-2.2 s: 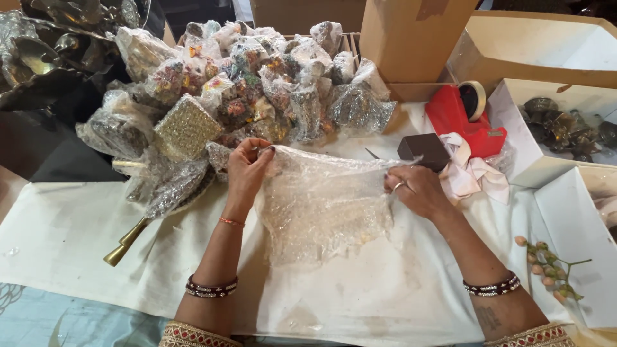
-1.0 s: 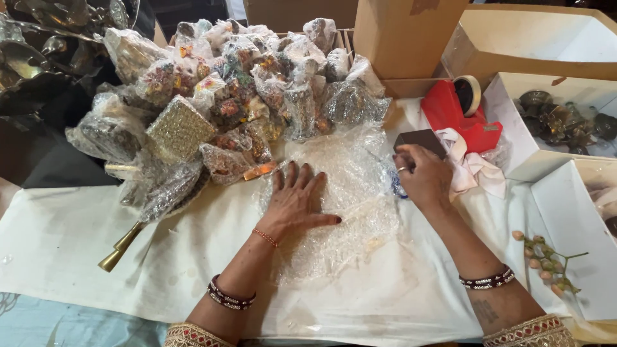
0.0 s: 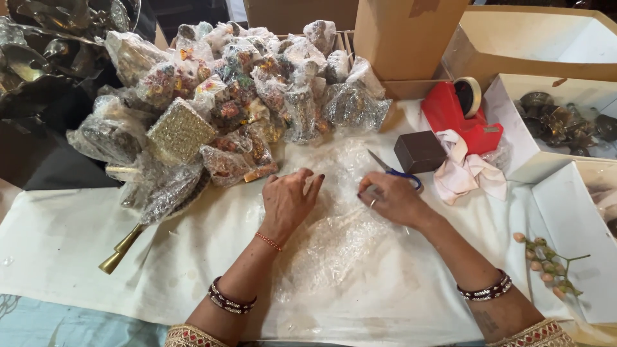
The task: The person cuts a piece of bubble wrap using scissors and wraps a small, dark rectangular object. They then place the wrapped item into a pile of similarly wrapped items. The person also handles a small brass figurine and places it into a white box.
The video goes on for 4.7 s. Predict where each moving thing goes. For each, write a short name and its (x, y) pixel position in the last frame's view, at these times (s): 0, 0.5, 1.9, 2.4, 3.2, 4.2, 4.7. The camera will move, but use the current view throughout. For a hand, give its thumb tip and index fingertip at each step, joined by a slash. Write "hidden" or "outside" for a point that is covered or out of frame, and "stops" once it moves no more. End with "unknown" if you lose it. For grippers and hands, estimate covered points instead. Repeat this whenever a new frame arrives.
clear bubble wrap sheet: (330, 217) (313, 231) (336, 228) (342, 243) (341, 243) (339, 248) (339, 248)
small dark brown box: (420, 152) (420, 152) (420, 152) (415, 149) (422, 145) (329, 180) (339, 185)
left hand: (322, 182)/(312, 177) (317, 196)/(329, 185) (287, 155)/(283, 166) (344, 221)/(340, 194) (344, 224)/(339, 188) (320, 175)/(312, 159) (333, 186)/(322, 153)
right hand: (361, 196)/(365, 190) (346, 208)/(347, 193) (395, 161)/(393, 155) (410, 159)/(415, 146) (409, 158)/(439, 134) (404, 176)/(402, 170) (382, 172)/(382, 148)

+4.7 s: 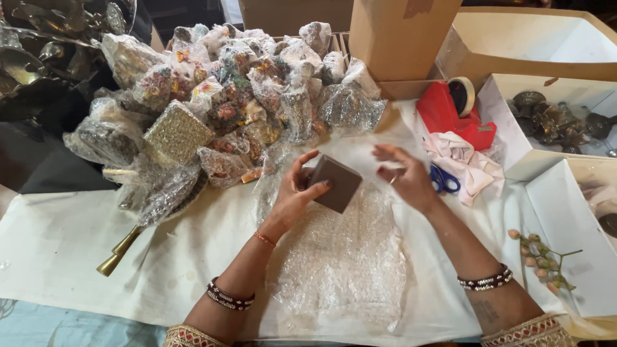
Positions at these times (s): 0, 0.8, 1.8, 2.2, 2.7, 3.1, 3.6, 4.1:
clear bubble wrap sheet: (335, 246) (375, 192) (343, 233) (344, 234) (336, 235) (329, 237) (348, 237) (353, 242)
small dark brown box: (334, 183) (402, 145) (347, 198) (348, 198) (344, 205) (340, 208) (346, 208) (346, 207)
left hand: (328, 185)/(317, 152) (336, 229)/(341, 199) (292, 175)/(285, 160) (298, 185)/(283, 166) (273, 167)/(266, 157) (268, 160)/(262, 148) (334, 200)/(340, 160) (354, 230)/(365, 216)
right hand: (376, 170)/(376, 146) (396, 158)/(421, 133) (345, 212)/(347, 179) (345, 223)/(339, 179) (341, 230)/(334, 187) (337, 233)/(331, 186) (364, 178)/(359, 169) (359, 183)/(362, 182)

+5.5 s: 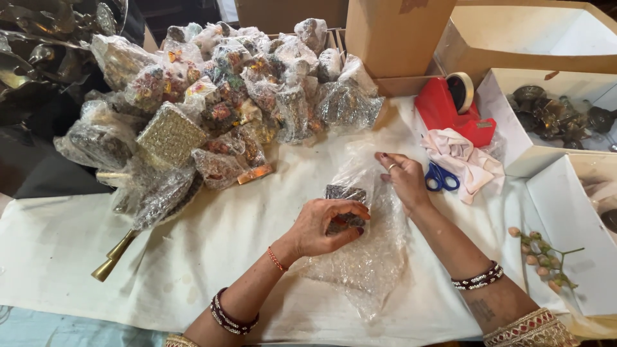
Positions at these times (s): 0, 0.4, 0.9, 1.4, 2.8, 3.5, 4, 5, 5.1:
clear bubble wrap sheet: (359, 241) (355, 241) (350, 241) (356, 237) (365, 228) (332, 211) (337, 211) stops
small dark brown box: (346, 206) (343, 206) (342, 208) (347, 208) (351, 212) (316, 189) stops
left hand: (358, 235)/(366, 219) (354, 236)/(364, 223) (333, 193)/(324, 171) (352, 217)/(327, 189) (360, 230)/(348, 190) (317, 193)/(295, 168) (319, 194)/(330, 170) (319, 198)/(334, 173) (320, 198)/(333, 174)
right hand: (383, 159)/(377, 153) (357, 185)/(352, 177) (351, 200)/(345, 187) (377, 158)/(385, 143) (396, 158)/(391, 151) (381, 165)/(393, 175) (362, 178)/(371, 155) (416, 138)/(425, 152) (397, 152)/(410, 178)

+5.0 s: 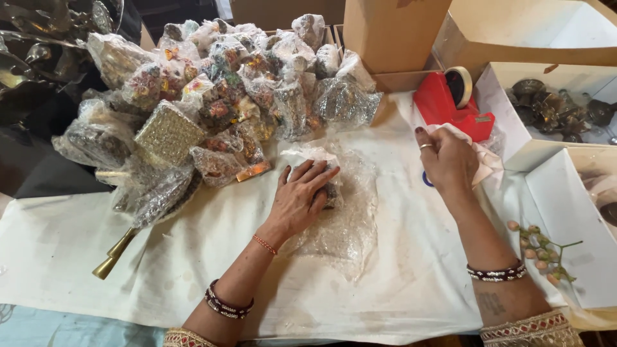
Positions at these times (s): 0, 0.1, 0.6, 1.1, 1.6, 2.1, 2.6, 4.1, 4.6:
clear bubble wrap sheet: (337, 207) (339, 207) (338, 207) (328, 203) (325, 208) (331, 217) (339, 215) (335, 200) (332, 200)
small dark brown box: (318, 188) (320, 188) (319, 188) (318, 188) (326, 191) (337, 205) (341, 203) (346, 189) (346, 192)
left hand: (321, 193)/(335, 169) (322, 194)/(334, 170) (321, 193)/(334, 171) (338, 197)/(330, 171) (334, 198)/(330, 165) (339, 216)/(349, 161) (343, 216)/(338, 162) (317, 179)/(307, 173) (316, 206)/(302, 213)
right hand: (417, 132)/(427, 147) (399, 147)/(411, 173) (370, 182)/(374, 190) (355, 176)/(343, 183) (362, 169)/(360, 153) (361, 172)/(365, 142) (374, 164)/(376, 157) (358, 189)/(356, 163) (356, 191)/(347, 172)

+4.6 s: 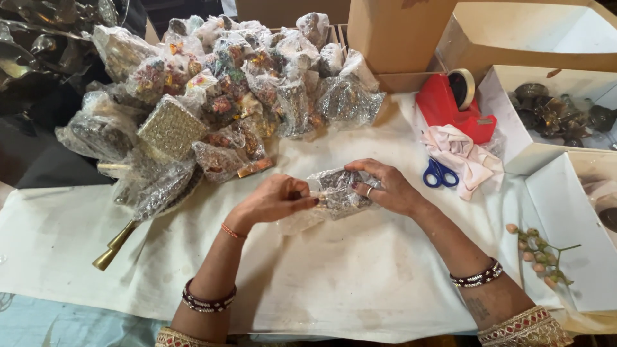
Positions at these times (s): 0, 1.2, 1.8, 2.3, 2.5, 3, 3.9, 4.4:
clear bubble wrap sheet: (330, 198) (326, 199) (333, 195) (335, 196) (337, 194) (321, 203) (314, 207) (327, 206)
left hand: (314, 203)/(300, 209) (301, 190)/(299, 188) (323, 174)/(323, 166) (343, 193)/(335, 177) (338, 191)/(329, 171) (321, 202)/(295, 156) (267, 161)/(272, 159) (337, 205)/(324, 192)
right hand: (355, 189)/(346, 170) (354, 190)/(349, 173) (354, 189)/(349, 172) (358, 179)/(354, 169) (371, 163)/(374, 149) (350, 193)/(340, 182) (350, 195)/(339, 188) (350, 196)/(339, 180)

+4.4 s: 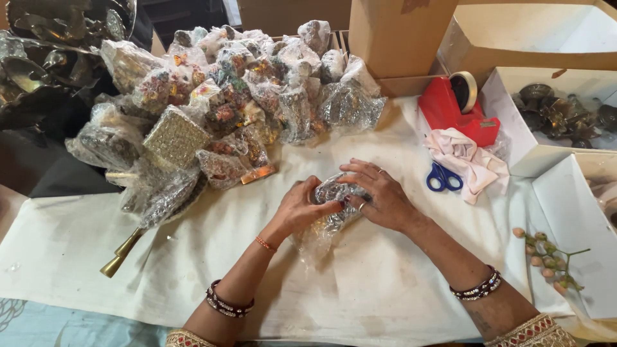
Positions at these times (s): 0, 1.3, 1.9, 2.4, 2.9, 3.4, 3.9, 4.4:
clear bubble wrap sheet: (330, 210) (341, 168) (362, 172) (366, 169) (367, 176) (377, 174) (365, 179) (355, 180)
small dark brown box: (339, 200) (339, 173) (367, 165) (367, 170) (365, 174) (383, 158) (365, 174) (353, 182)
left hand: (339, 209)/(327, 197) (337, 188)/(302, 153) (306, 198)/(314, 180) (338, 217)/(382, 210) (353, 222)/(365, 220) (356, 229)/(362, 225) (347, 214)/(380, 196) (344, 209)/(353, 193)
right hand: (352, 200)/(340, 185) (351, 188)/(353, 163) (375, 169)/(370, 153) (374, 167)/(363, 161) (369, 171)/(363, 162) (394, 151)/(386, 147) (376, 166)/(364, 166) (366, 172)/(352, 167)

